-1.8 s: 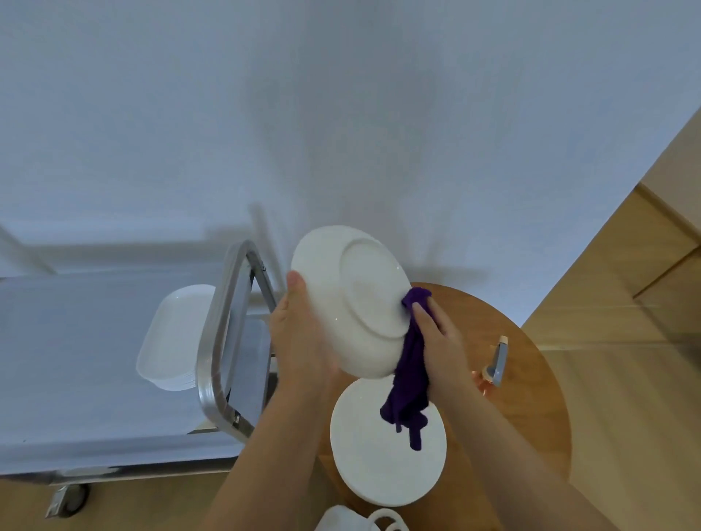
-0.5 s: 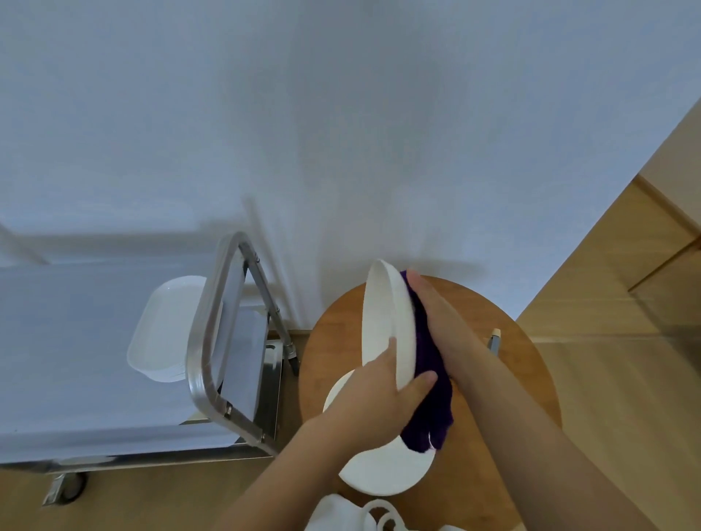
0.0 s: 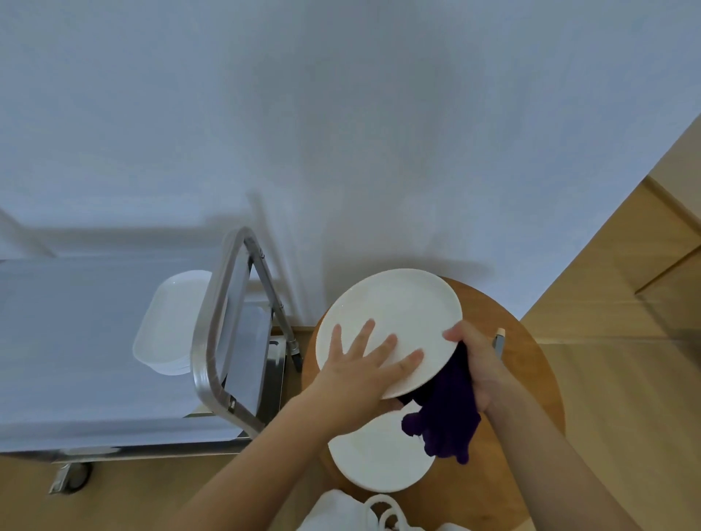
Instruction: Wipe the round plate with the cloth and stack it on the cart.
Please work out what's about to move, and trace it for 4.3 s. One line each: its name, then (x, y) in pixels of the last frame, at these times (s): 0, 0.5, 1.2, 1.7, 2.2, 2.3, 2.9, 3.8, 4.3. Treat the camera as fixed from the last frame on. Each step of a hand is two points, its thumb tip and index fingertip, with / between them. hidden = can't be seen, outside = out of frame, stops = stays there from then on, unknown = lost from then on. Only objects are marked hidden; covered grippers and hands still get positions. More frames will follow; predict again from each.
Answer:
white round plate: (389, 331) (389, 345) (385, 424) (387, 422) (384, 423) (383, 423) (382, 424) (345, 422) (284, 461)
stack of white round plates: (381, 440) (381, 440) (381, 440) (381, 440) (383, 432) (383, 432) (384, 434) (350, 427) (292, 464)
purple cloth: (447, 411) (464, 420) (469, 438) (458, 447) (467, 445) stops
left hand: (405, 404)/(422, 344) (319, 330)/(328, 335) (333, 414)/(336, 415) (343, 412)/(326, 394) (338, 416)/(319, 390) (341, 403)/(321, 398) (344, 405)/(342, 406) (288, 404)/(298, 399) (194, 446)/(213, 435)
right hand: (432, 340)/(411, 340) (439, 360)/(438, 363) (458, 389)/(459, 398) (436, 390)/(439, 390) (408, 403)/(419, 385) (408, 392)/(414, 386) (408, 396)/(408, 395) (391, 373)/(373, 383) (337, 396)/(335, 392)

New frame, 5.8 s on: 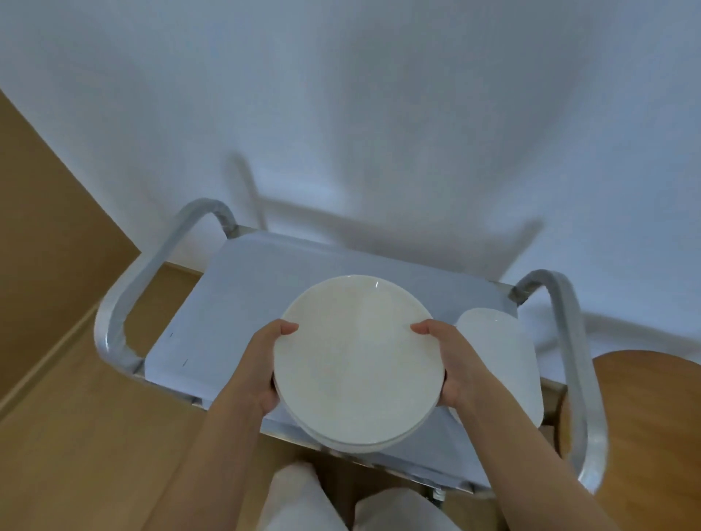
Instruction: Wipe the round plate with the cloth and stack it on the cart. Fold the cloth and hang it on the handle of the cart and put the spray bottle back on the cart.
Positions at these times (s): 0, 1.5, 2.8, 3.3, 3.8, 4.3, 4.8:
white round plate: (358, 359) (304, 305) hidden hidden hidden hidden hidden
stack of white round plates: (358, 366) (331, 318) stops
left hand: (298, 326)/(308, 326) (278, 278)/(270, 255) outside outside outside outside outside
right hand: (407, 331)/(400, 334) (359, 293)/(358, 301) outside outside outside outside outside

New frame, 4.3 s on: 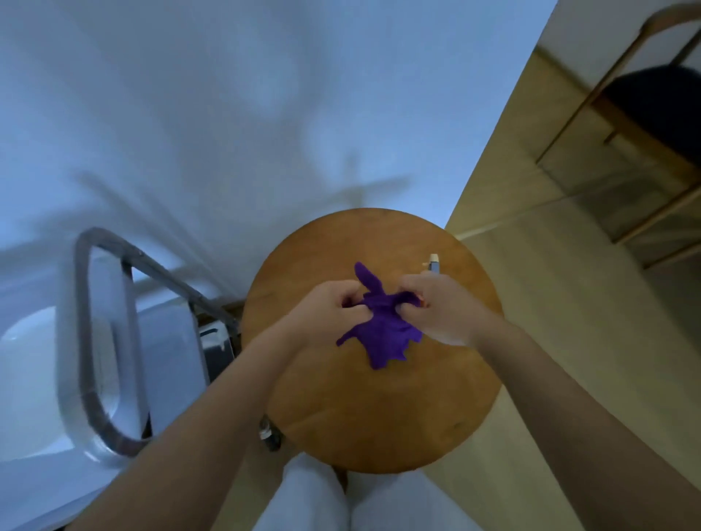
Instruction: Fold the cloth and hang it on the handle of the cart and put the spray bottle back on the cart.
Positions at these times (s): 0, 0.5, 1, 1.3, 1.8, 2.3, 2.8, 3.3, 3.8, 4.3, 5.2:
purple cloth: (382, 321) (274, 321) (293, 290) (281, 298) (259, 328) (272, 332) (231, 337) (240, 330) (255, 337) (256, 296) (304, 285)
left hand: (366, 311)/(356, 317) (225, 236)/(203, 238) (213, 289)/(176, 303) (181, 235)/(165, 256) (274, 258)/(287, 259) (269, 290)/(285, 261) (225, 269)/(235, 281) (198, 265)/(217, 278) (197, 253)/(217, 251) (177, 230)/(210, 234) (244, 295)/(259, 290)
right hand: (398, 306)/(397, 312) (358, 272)/(366, 288) (363, 236)/(370, 240) (367, 240)/(368, 240) (285, 267)/(267, 267) (289, 275)/(276, 257) (271, 257)/(259, 267) (267, 313)/(295, 321) (345, 259)/(343, 268) (342, 263)/(328, 264) (367, 291)/(357, 292)

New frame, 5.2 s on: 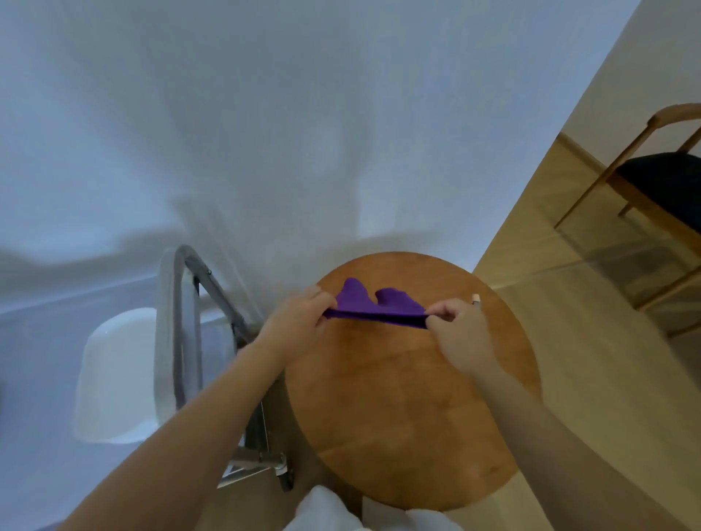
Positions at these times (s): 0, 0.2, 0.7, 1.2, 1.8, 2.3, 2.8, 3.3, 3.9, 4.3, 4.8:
purple cloth: (376, 305) (377, 385) (374, 406) (377, 407) (309, 331) (179, 323) (190, 332) stops
stack of white rectangular plates: (121, 376) (121, 376) (121, 376) (121, 376) (121, 376) (121, 376) (121, 376) (121, 376) (115, 373) (102, 375) (45, 390)
left hand: (322, 310)/(334, 308) (341, 420)/(351, 418) (332, 382)/(341, 380) (360, 403)/(346, 405) (263, 322)/(269, 325) (113, 317)/(118, 316) (162, 334)/(179, 333) (115, 356)/(127, 355) (108, 392)/(105, 388) (89, 385)/(99, 373) (43, 406)/(54, 394)
right hand: (429, 316)/(422, 315) (434, 426)/(436, 430) (408, 382)/(408, 386) (394, 393)/(413, 390) (341, 305)/(344, 298) (216, 283)/(223, 277) (195, 334)/(205, 338) (179, 317)/(172, 306) (144, 394)/(185, 387) (147, 383)/(162, 390) (92, 394)/(125, 378)

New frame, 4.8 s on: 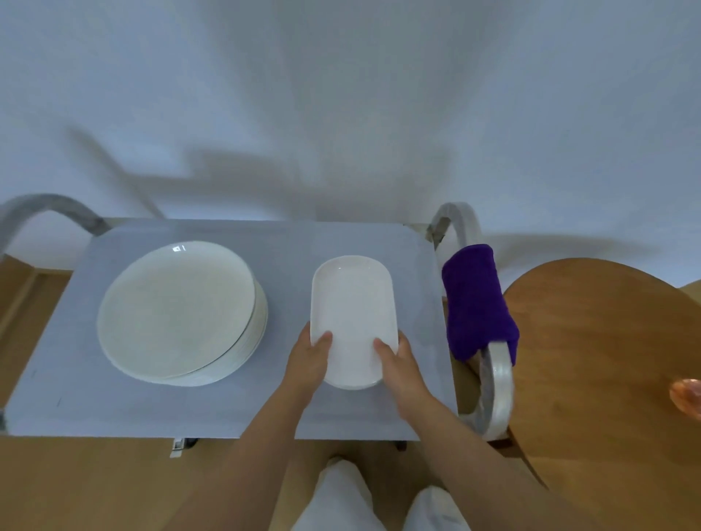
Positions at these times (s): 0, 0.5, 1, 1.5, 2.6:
stack of white rectangular plates: (354, 321) (412, 332) stops
orange spray bottle: (688, 396) (688, 396) (688, 396) (688, 389) (454, 178)
left hand: (328, 330)/(324, 318) (551, 317)/(537, 278) outside outside (454, 147)/(441, 127)
right hand: (375, 335)/(386, 325) (582, 316)/(589, 296) outside outside (529, 134)/(512, 127)

